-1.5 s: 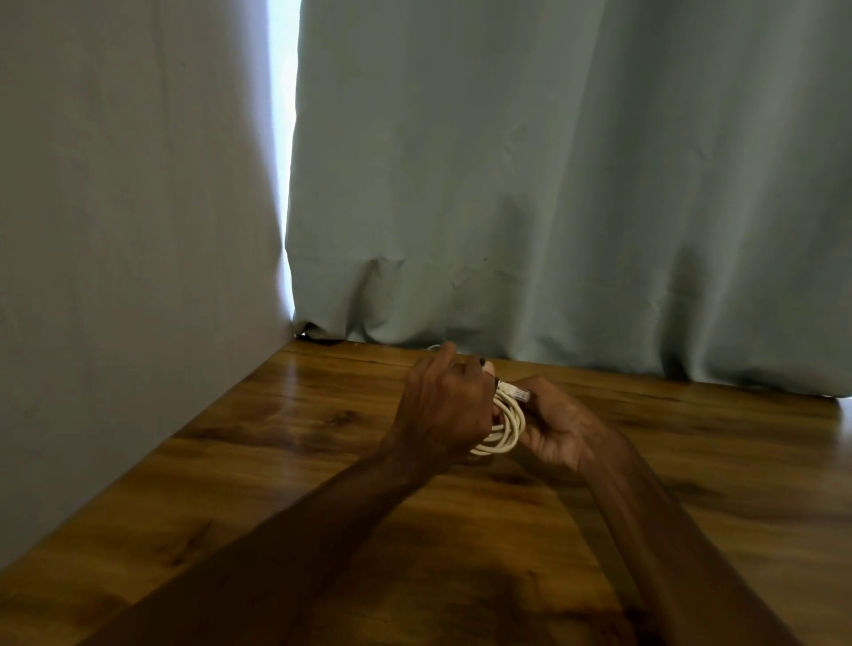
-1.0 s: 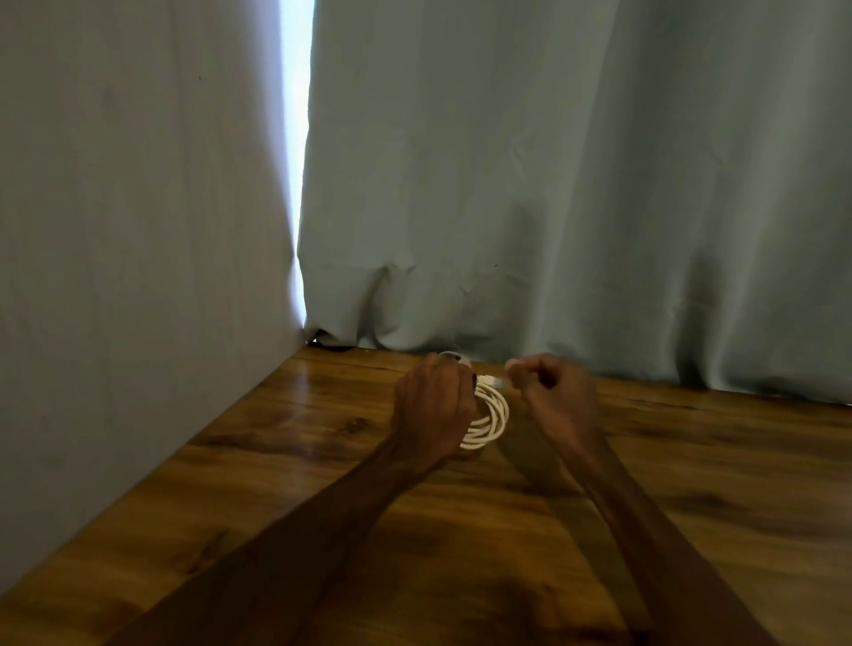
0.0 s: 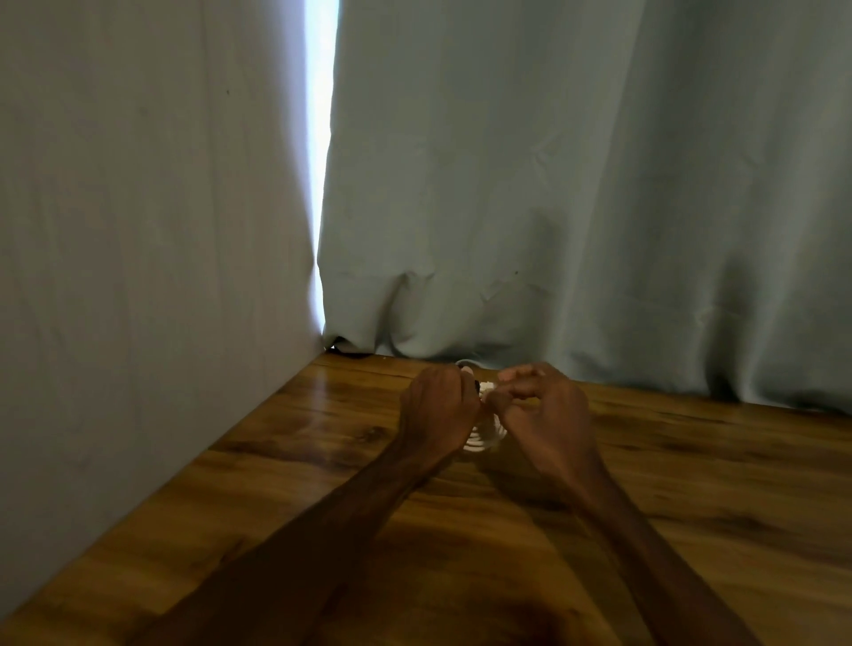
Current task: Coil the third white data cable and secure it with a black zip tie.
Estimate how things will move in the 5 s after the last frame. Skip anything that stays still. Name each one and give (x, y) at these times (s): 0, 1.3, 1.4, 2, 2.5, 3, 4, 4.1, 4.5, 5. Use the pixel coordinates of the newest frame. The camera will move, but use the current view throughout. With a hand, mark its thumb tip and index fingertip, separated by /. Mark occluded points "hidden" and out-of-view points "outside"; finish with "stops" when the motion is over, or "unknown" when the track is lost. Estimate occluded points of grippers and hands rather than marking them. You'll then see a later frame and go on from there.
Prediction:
coiled white data cable: (483, 421) (504, 433) (503, 429) (503, 421) (504, 422) (507, 428) (508, 434) (506, 434) (502, 432) (506, 440)
black zip tie: (478, 388) (512, 402) (514, 399) (508, 390) (510, 390) (513, 398) (516, 406) stops
left hand: (462, 364)/(460, 393) (514, 382)/(507, 412) (516, 382)/(510, 396) (505, 374)/(496, 379) (507, 375)/(499, 381) (515, 381)/(506, 387) (519, 384)/(515, 390) (521, 388)/(516, 392) (521, 395)/(517, 396) (520, 394)/(514, 405)
right hand: (494, 394)/(484, 395) (512, 386)/(515, 376) (512, 383)/(518, 374) (520, 378)/(530, 374) (525, 383)/(521, 376) (527, 387)/(517, 383) (531, 391)/(523, 388) (531, 392)/(524, 387) (530, 391)/(523, 392) (549, 383)/(539, 383)

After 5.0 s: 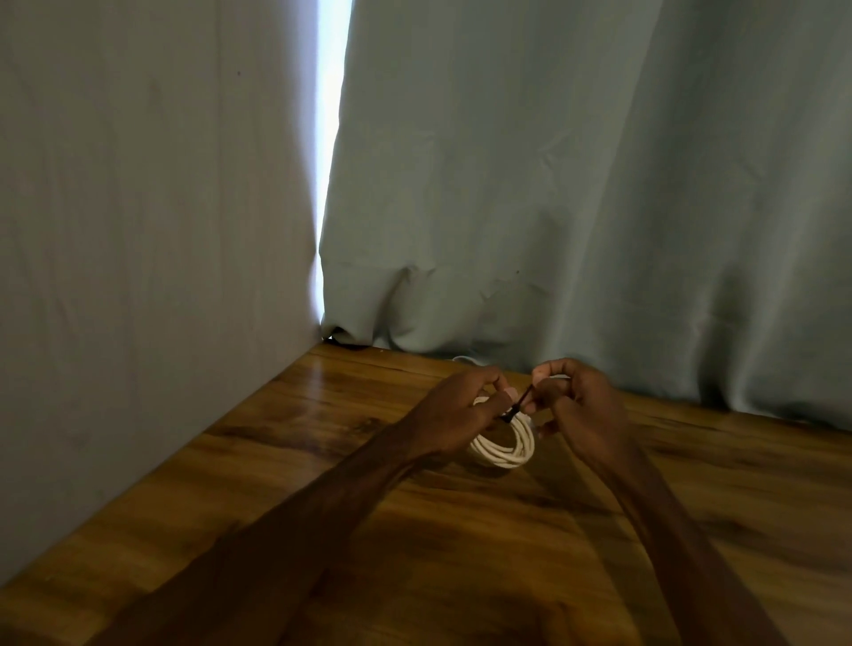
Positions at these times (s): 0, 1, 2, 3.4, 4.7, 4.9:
coiled white data cable: (502, 436) (502, 410) (493, 400) (505, 414) (504, 420) (504, 421)
black zip tie: (515, 406) (528, 374) (522, 370) (529, 379) (526, 388) (523, 385)
left hand: (517, 391)/(511, 401) (518, 384)/(520, 383) (513, 375)/(513, 366) (526, 386)/(534, 382) (528, 393)/(529, 401) (527, 393)/(531, 400)
right hand: (546, 382)/(536, 381) (549, 358)/(546, 357) (548, 376)/(537, 363) (538, 382)/(538, 369) (536, 389)/(537, 374) (528, 392)/(536, 378)

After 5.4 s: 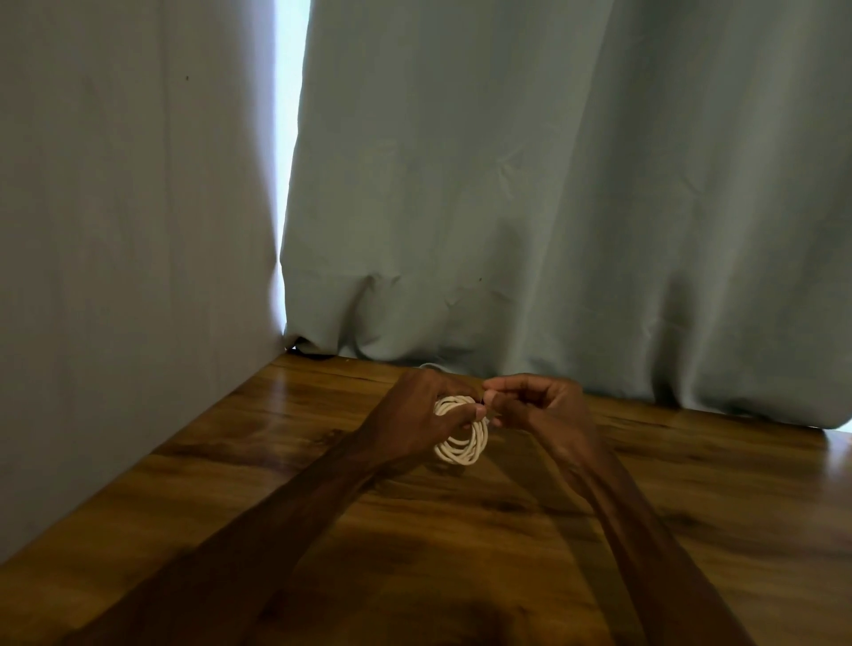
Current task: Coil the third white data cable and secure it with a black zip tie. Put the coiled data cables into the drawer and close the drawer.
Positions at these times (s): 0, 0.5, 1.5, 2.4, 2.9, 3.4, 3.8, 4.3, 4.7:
coiled white data cable: (461, 430) (462, 436) (826, 593) outside stops
black zip tie: (482, 400) (481, 405) (823, 553) outside stops
left hand: (483, 404)/(482, 412) (485, 411)/(487, 420) (785, 577)/(764, 580) outside outside outside outside outside outside
right hand: (491, 402)/(488, 387) (487, 410)/(485, 394) outside outside outside outside outside outside outside

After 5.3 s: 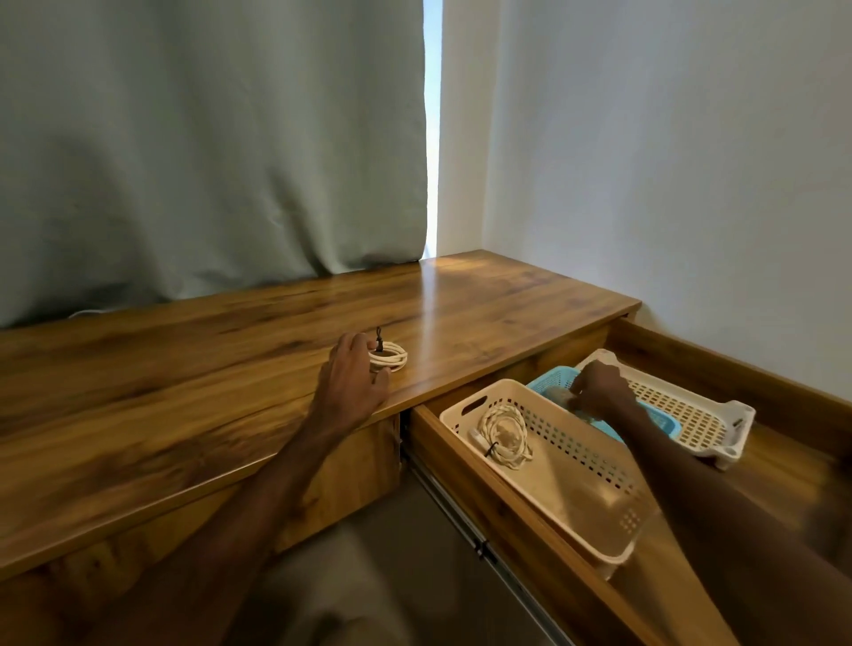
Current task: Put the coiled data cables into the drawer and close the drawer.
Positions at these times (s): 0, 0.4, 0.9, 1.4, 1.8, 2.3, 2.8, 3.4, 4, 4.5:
coiled white data cable: (387, 357) (387, 357) (385, 357) (553, 326) (605, 360) (608, 376) (614, 379) hidden hidden hidden
black zip tie: (379, 341) (379, 341) (379, 346) (553, 315) (617, 356) (610, 367) (613, 372) (613, 372) hidden hidden
wooden drawer: (639, 473) (639, 473) (639, 473) (639, 473) (639, 473) (639, 473) (639, 473) (629, 509) (573, 442) (519, 392)
left hand: (387, 373)/(375, 347) (387, 374)/(372, 340) (364, 373)/(372, 335) (458, 364)/(460, 357) (490, 359)/(493, 356) (490, 360)/(497, 350) (509, 411)/(507, 400) (641, 632)/(646, 606) (563, 561)/(557, 489) (435, 435)/(400, 369)
right hand: (568, 406)/(576, 399) (527, 363)/(527, 366) (392, 368)/(386, 364) (557, 342)/(559, 329) (609, 378)/(618, 376) (625, 384)/(629, 391) (603, 402)/(599, 400) outside (617, 498)/(669, 533) (489, 384)/(483, 400)

